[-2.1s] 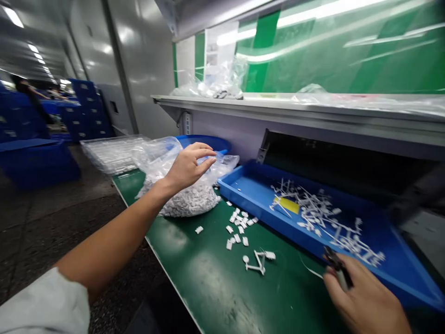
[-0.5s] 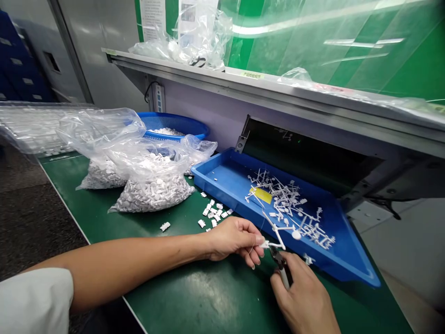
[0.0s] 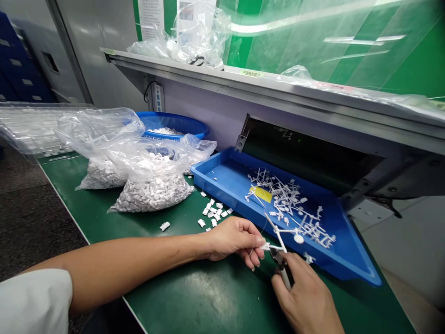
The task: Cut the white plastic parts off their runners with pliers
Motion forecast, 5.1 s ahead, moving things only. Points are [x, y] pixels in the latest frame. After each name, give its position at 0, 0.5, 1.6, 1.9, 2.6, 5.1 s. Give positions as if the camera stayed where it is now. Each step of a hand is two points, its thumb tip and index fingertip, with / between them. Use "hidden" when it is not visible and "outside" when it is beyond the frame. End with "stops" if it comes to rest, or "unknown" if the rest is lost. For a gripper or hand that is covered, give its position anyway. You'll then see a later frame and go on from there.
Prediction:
cutting pliers: [282, 267] [283, 268] [273, 274] [274, 274] [272, 264] outside
white plastic runner: [280, 237] [281, 239] [258, 233] [264, 238] [260, 228] hidden
left hand: [269, 242]/[261, 244] [269, 244]/[262, 247] [245, 228]/[256, 237] [252, 232]/[263, 233] [268, 245]/[263, 245] [282, 250]/[282, 251]
right hand: [281, 272]/[276, 264] [280, 273]/[275, 266] [286, 291]/[285, 296] [287, 292]/[286, 294] [280, 277]/[275, 274] [420, 286]/[417, 276]

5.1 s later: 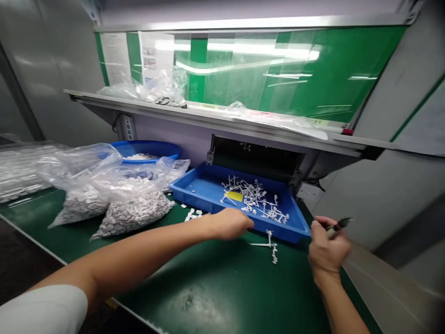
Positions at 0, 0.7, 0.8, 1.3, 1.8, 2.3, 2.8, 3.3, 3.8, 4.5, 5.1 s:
cutting pliers: [337, 228] [264, 259] [225, 272] [246, 243] [247, 242] [247, 244] [253, 239] [271, 232] [290, 224] [256, 239] [251, 240]
white plastic runner: [270, 246] [233, 207] [236, 206] [236, 217] [240, 220] [242, 223] [243, 234] [246, 240] [246, 240] [244, 208] [248, 238]
left hand: [245, 228]/[245, 229] [236, 210]/[236, 210] [232, 209]/[232, 209] [232, 220]/[232, 222] [233, 222]/[232, 226] [234, 225]/[233, 230] [237, 227]/[235, 231] [200, 161]/[202, 160] [251, 225]/[251, 229] [238, 213]/[240, 217] [240, 223]/[240, 223]
right hand: [312, 222]/[313, 218] [255, 256]/[251, 249] [234, 270]/[229, 269] [245, 247]/[243, 244] [245, 248]/[243, 244] [245, 249]/[242, 246] [246, 246]/[248, 252] unknown

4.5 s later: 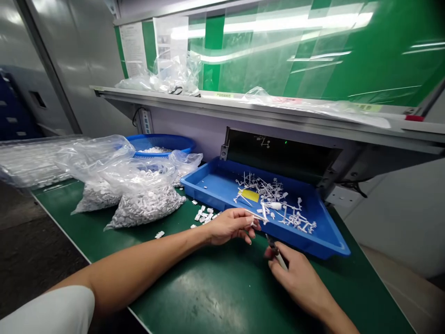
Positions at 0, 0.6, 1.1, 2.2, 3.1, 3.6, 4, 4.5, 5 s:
cutting pliers: [276, 252] [270, 253] [269, 258] hidden [273, 251] [262, 259] stops
white plastic runner: [263, 213] [266, 253] [266, 257] [257, 298] [257, 230] [259, 233] stops
left hand: [254, 219]/[257, 224] [258, 233]/[257, 232] [257, 236]/[256, 235] [167, 161]/[166, 165] [254, 248]/[246, 242] [255, 253]/[249, 243] [255, 258]/[250, 247] [253, 256]/[249, 246] [249, 248]/[254, 243]

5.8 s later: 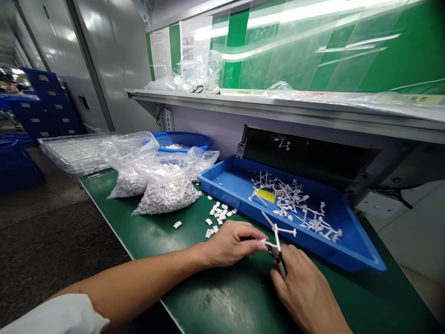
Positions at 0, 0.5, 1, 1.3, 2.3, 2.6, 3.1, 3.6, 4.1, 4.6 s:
cutting pliers: [278, 260] [270, 262] [250, 234] [268, 240] [251, 258] [242, 239] [247, 221] [256, 235] [258, 237] [254, 250]
white plastic runner: [277, 233] [256, 224] [248, 224] [248, 224] hidden hidden hidden hidden hidden hidden
white plastic runner: hidden hidden hidden hidden [235, 205] [232, 201] [245, 197] [251, 206] [252, 209] [243, 218]
left hand: [268, 249]/[271, 244] [263, 252]/[267, 248] [223, 209]/[226, 205] [261, 191]/[256, 187] [228, 197]/[231, 199] [224, 193]/[229, 195] [231, 202]/[238, 194] [237, 215]/[244, 215] [238, 218]/[246, 218] [227, 229]/[229, 230]
right hand: [280, 267]/[276, 264] [273, 271]/[273, 279] [259, 244]/[251, 233] [271, 246]/[264, 237] [234, 257]/[236, 246] [232, 246]/[233, 232] [235, 227]/[236, 231] [251, 237]/[249, 231] [255, 242]/[250, 232] [256, 256]/[259, 263]

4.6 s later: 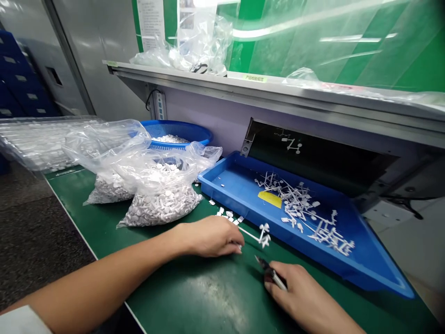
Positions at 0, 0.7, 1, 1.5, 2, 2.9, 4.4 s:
cutting pliers: [270, 273] [307, 279] [301, 279] [289, 264] [285, 265] [327, 279] [314, 248]
white plastic runner: [259, 237] [262, 258] [284, 230] [283, 231] [276, 231] [283, 280] [286, 234]
left hand: [241, 250]/[242, 250] [281, 253]/[258, 251] [287, 257]/[278, 246] [284, 259]/[278, 248] [281, 263]/[276, 253] [237, 151]/[235, 146] [283, 233]/[287, 229]
right hand: [273, 281]/[277, 291] [317, 300]/[313, 300] [304, 297]/[297, 298] [285, 275]/[280, 267] [284, 274]/[277, 267] [330, 291]/[315, 281] [302, 252]/[296, 239]

